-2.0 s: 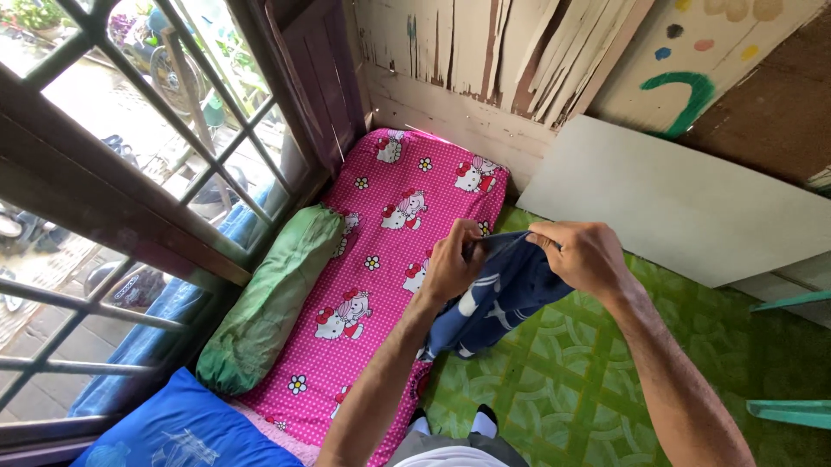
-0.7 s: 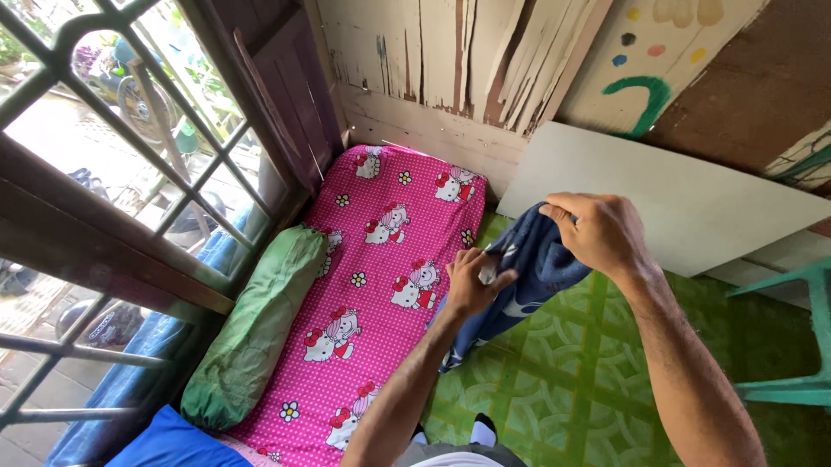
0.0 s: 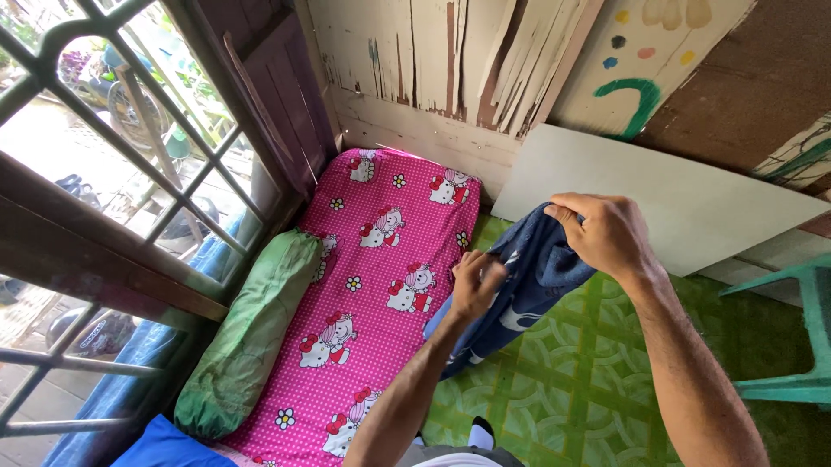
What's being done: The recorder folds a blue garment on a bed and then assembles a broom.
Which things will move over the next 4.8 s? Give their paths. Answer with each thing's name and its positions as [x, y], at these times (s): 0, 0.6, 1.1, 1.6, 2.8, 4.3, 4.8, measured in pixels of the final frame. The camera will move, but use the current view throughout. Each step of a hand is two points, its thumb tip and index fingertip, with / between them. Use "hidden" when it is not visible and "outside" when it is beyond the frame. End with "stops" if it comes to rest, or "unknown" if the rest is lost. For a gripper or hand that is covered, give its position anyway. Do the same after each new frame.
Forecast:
blue deer-print cloth: [522, 279] [528, 279] [544, 270] [488, 284] [457, 303] [514, 314] [564, 316]
left hand: [506, 274]/[491, 271] [518, 270]/[503, 265] [504, 282]/[490, 286] [430, 245]/[431, 237] [429, 260]/[437, 251] [489, 275]/[457, 277] [566, 252]/[566, 244]
right hand: [548, 208]/[552, 199] [557, 208]/[560, 198] [588, 188]/[594, 182] [568, 220]/[565, 209] [477, 209]/[477, 200] [601, 237]/[600, 223] [678, 269]/[684, 264]

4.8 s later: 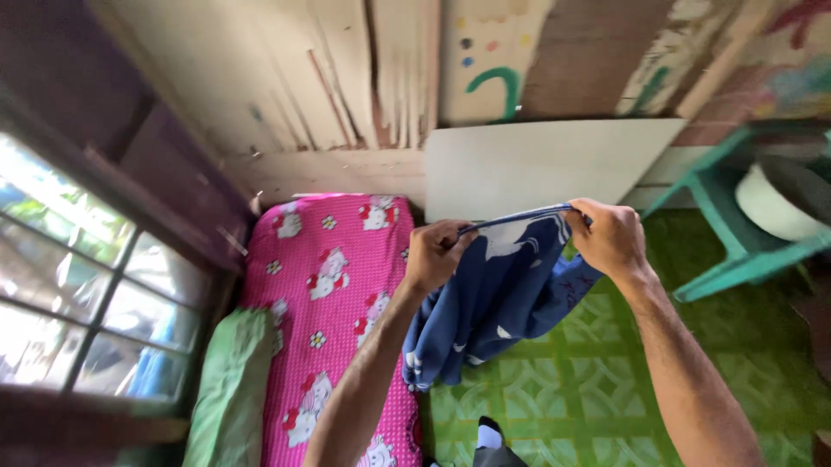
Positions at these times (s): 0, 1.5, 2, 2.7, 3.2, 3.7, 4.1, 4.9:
blue deer-print cloth: [493, 288] [623, 325] [652, 320] [671, 313] [696, 315] [730, 360] [726, 372] [695, 332]
left hand: [473, 233]/[470, 226] [641, 280]/[639, 276] [641, 291]/[625, 284] [633, 262]/[593, 258] [678, 266]/[645, 248] [829, 326]/[799, 310] [788, 331]/[765, 304] [678, 303]/[663, 293]
right hand: [564, 212]/[568, 206] [655, 284]/[654, 266] [717, 258]/[714, 245] [808, 258]/[812, 250] outside [786, 335]/[802, 321] [770, 342]/[787, 335] [770, 275]/[774, 263]

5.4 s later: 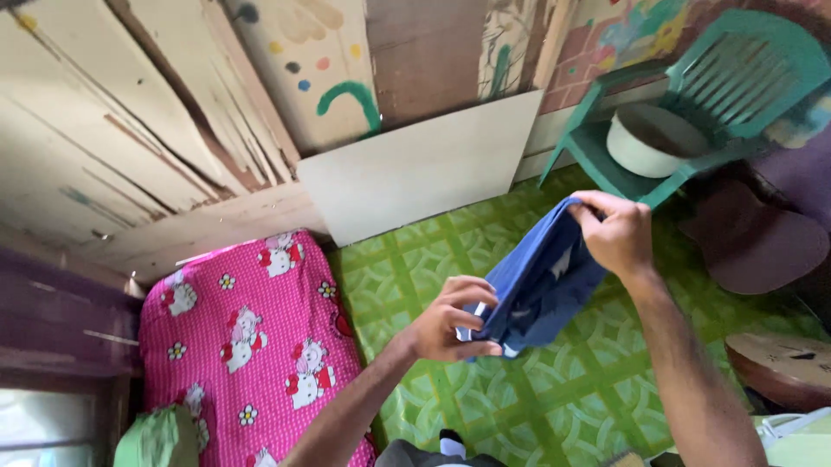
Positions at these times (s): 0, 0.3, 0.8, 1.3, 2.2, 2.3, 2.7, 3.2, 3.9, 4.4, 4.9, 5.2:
blue deer-print cloth: [539, 283] [533, 279] [466, 286] [427, 287] [401, 284] [395, 285] [398, 305] [388, 319] [388, 332] stops
left hand: [495, 354]/[482, 336] [481, 367]/[474, 350] [386, 262]/[381, 255] [343, 269]/[334, 260] [304, 278]/[302, 265] [292, 264]/[290, 255] [347, 261]/[335, 253] [372, 267]/[351, 257] [370, 281]/[365, 274] [366, 284]/[355, 275] [361, 282]/[354, 270] [373, 289]/[360, 274]
right hand: [572, 203]/[576, 195] [556, 203]/[556, 192] [507, 211]/[508, 199] [465, 217]/[463, 206] [437, 214]/[435, 204] [425, 221]/[427, 204] [429, 222]/[424, 203] [381, 261]/[381, 247] [382, 275]/[379, 262] [377, 272]/[376, 270] [379, 282]/[371, 276] [379, 278]/[377, 268]

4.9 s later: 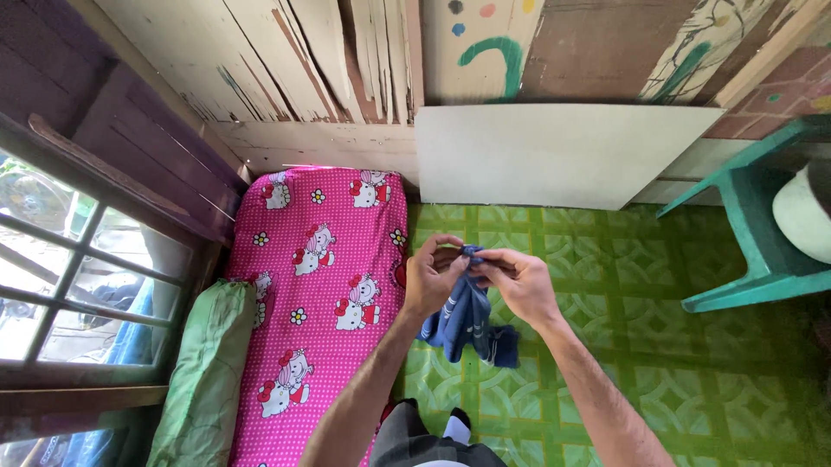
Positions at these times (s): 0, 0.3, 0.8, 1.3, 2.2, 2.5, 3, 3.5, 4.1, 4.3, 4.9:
blue deer-print cloth: [465, 318] [468, 318] [462, 308] [408, 267] [277, 295] [260, 315] [229, 268] [143, 234] [134, 312] [91, 358] [217, 422]
left hand: [463, 258]/[459, 243] [472, 270]/[466, 251] [461, 253]/[459, 225] [332, 207]/[318, 181] [115, 247]/[98, 234] [56, 304]/[33, 290] outside outside outside outside outside
right hand: [483, 266]/[475, 257] [486, 264]/[487, 253] [474, 273]/[473, 255] [459, 270]/[471, 261] [383, 336]/[390, 328] [397, 281]/[390, 269] [309, 72]/[310, 80] [223, 4]/[222, 2] [230, 176]/[220, 165] [190, 219]/[184, 214] [288, 291]/[283, 287]

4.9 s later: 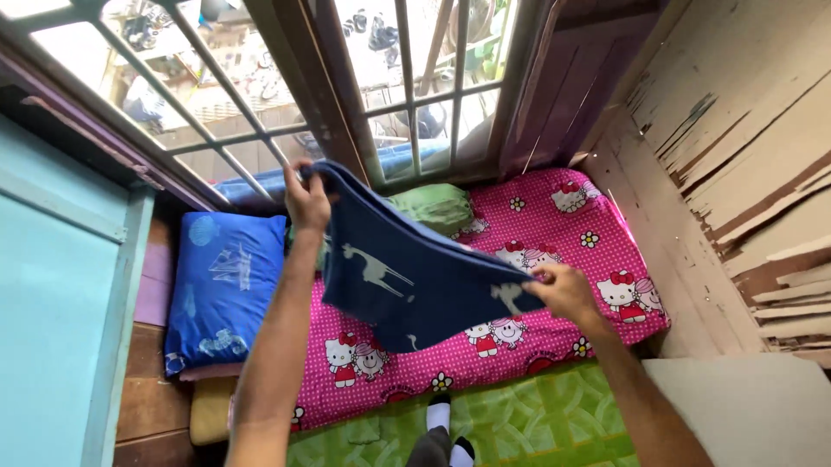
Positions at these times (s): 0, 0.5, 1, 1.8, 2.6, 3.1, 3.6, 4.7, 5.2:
blue deer-print cloth: [405, 275] [438, 268] [515, 263] [475, 275] [495, 268] [481, 273] [475, 280] [450, 286] [457, 285]
left hand: [317, 171]/[310, 162] [373, 169]/[370, 162] [526, 183]/[525, 175] [556, 240]/[555, 214] [399, 299]/[376, 304] [393, 287]/[392, 282] [395, 321]/[378, 323] [388, 302]/[378, 309] [401, 301]/[400, 293]
right hand: [527, 282]/[527, 273] [537, 311]/[536, 307] [603, 292]/[608, 291] [606, 278]/[611, 266] [458, 316]/[451, 299] [427, 301]/[426, 297] [424, 329]/[428, 319] [405, 286]/[398, 283] [422, 305]/[417, 301]

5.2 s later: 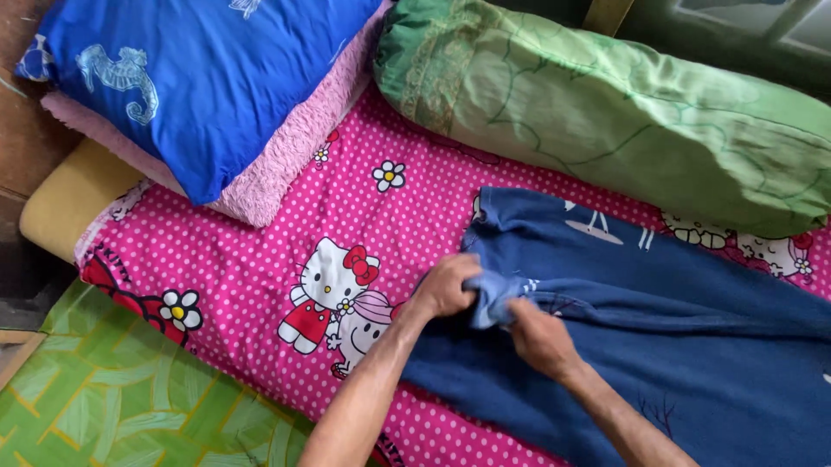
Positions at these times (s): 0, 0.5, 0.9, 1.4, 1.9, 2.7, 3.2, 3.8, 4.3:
blue deer-print cloth: [630, 335] [620, 334] [632, 301] [658, 338] [660, 341] [637, 337] [589, 320] [549, 296] [607, 311]
left hand: [474, 290]/[482, 273] [509, 223]/[492, 218] [532, 195]/[520, 188] [544, 277]/[545, 253] [540, 254]/[537, 246] [510, 263]/[503, 249] [451, 297]/[431, 269] [346, 295]/[343, 295] [452, 268]/[446, 260]
right hand: [514, 324]/[508, 309] [546, 192]/[555, 168] [535, 220]/[546, 196] [579, 283]/[564, 243] [561, 290]/[561, 278] [595, 168]/[588, 154] [527, 145]/[519, 131] [502, 143]/[493, 131] [547, 138]/[538, 125]

